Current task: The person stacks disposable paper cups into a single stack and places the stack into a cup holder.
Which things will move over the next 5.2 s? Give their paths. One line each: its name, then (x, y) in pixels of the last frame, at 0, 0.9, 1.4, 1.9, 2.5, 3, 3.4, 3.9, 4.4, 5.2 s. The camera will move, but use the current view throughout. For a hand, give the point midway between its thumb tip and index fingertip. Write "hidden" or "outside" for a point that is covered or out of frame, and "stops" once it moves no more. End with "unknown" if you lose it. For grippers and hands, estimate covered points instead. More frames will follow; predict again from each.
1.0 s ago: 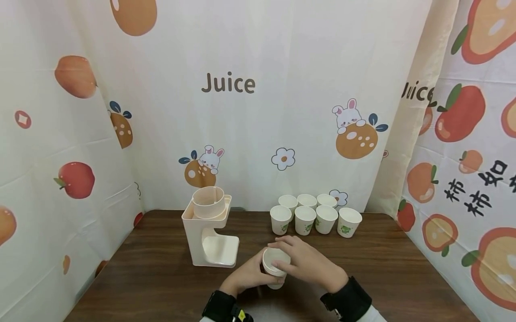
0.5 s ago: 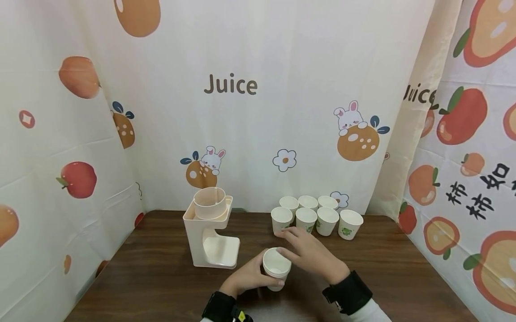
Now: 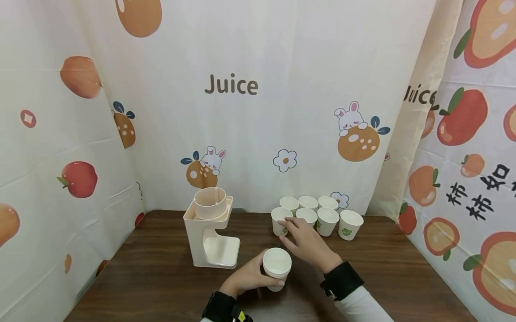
white paper cup with green logo: (281, 220) (278, 222) (277, 223) (277, 224) (278, 229) (280, 235) (284, 239) (292, 245) (300, 250) (309, 247)
right hand: (280, 232) (276, 219) (271, 217) (268, 219) (270, 223) (271, 233) (275, 238) (283, 243) (293, 248) (301, 240)

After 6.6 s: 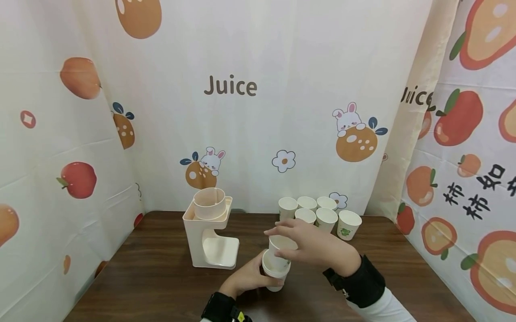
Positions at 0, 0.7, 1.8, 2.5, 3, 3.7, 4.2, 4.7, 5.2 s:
white paper cup with green logo: (281, 251) (277, 258) (274, 267) (275, 266) (276, 261) stops
right hand: (271, 247) (266, 256) (265, 267) (267, 264) (278, 250) (294, 231) (298, 219) stops

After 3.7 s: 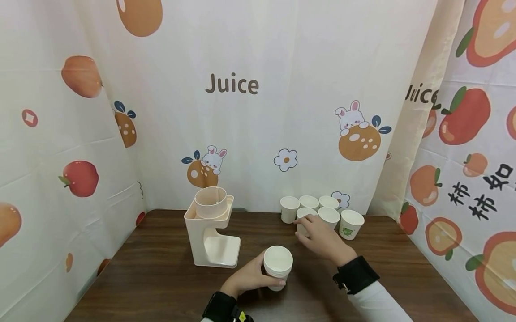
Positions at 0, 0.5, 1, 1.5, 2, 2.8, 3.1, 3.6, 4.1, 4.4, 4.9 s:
white paper cup with green logo: (305, 219) (303, 222) (303, 223) (302, 224) (302, 226) (304, 241) (304, 249) (306, 256) (306, 259) (308, 258) (308, 249)
right hand: (296, 230) (300, 218) (301, 215) (299, 215) (299, 217) (297, 235) (299, 246) (300, 256) (301, 258) (302, 256) (303, 246)

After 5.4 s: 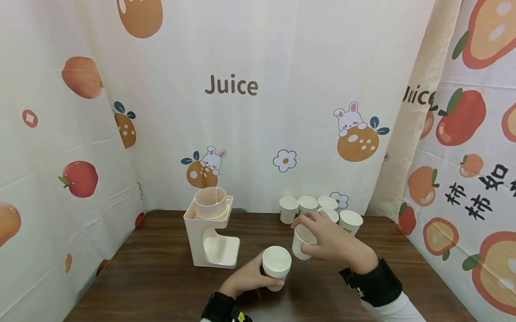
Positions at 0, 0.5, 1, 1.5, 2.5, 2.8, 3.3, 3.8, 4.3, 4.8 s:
white paper cup with green logo: (303, 242) (291, 247) (279, 252) (276, 257) (274, 266) (275, 266) (276, 260) stops
right hand: (300, 238) (287, 244) (273, 251) (270, 255) (265, 267) (264, 266) (274, 259) (295, 251) (306, 238) (316, 225)

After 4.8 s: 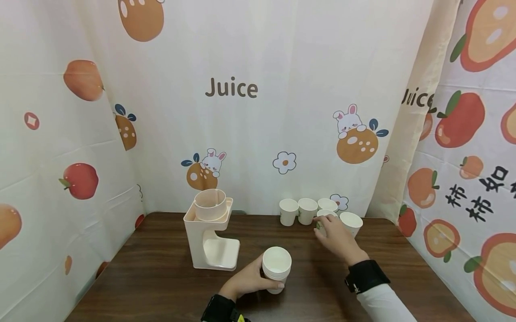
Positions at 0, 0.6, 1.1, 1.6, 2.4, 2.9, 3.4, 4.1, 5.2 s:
white paper cup with green logo: (325, 218) (323, 224) (323, 224) (322, 225) (320, 230) (318, 236) (315, 244) (310, 256) (304, 249)
right hand: (316, 226) (321, 216) (322, 216) (320, 217) (315, 221) (312, 228) (310, 238) (304, 253) (295, 243)

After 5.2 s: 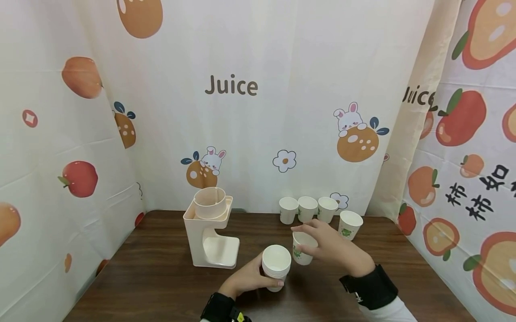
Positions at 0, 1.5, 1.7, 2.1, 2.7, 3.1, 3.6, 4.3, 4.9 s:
white paper cup with green logo: (304, 248) (282, 247) (281, 249) (278, 254) (275, 260) (275, 262) (275, 261) (276, 257) (276, 257)
right hand: (295, 242) (275, 248) (273, 250) (269, 256) (267, 262) (267, 264) (267, 264) (281, 262) (295, 253)

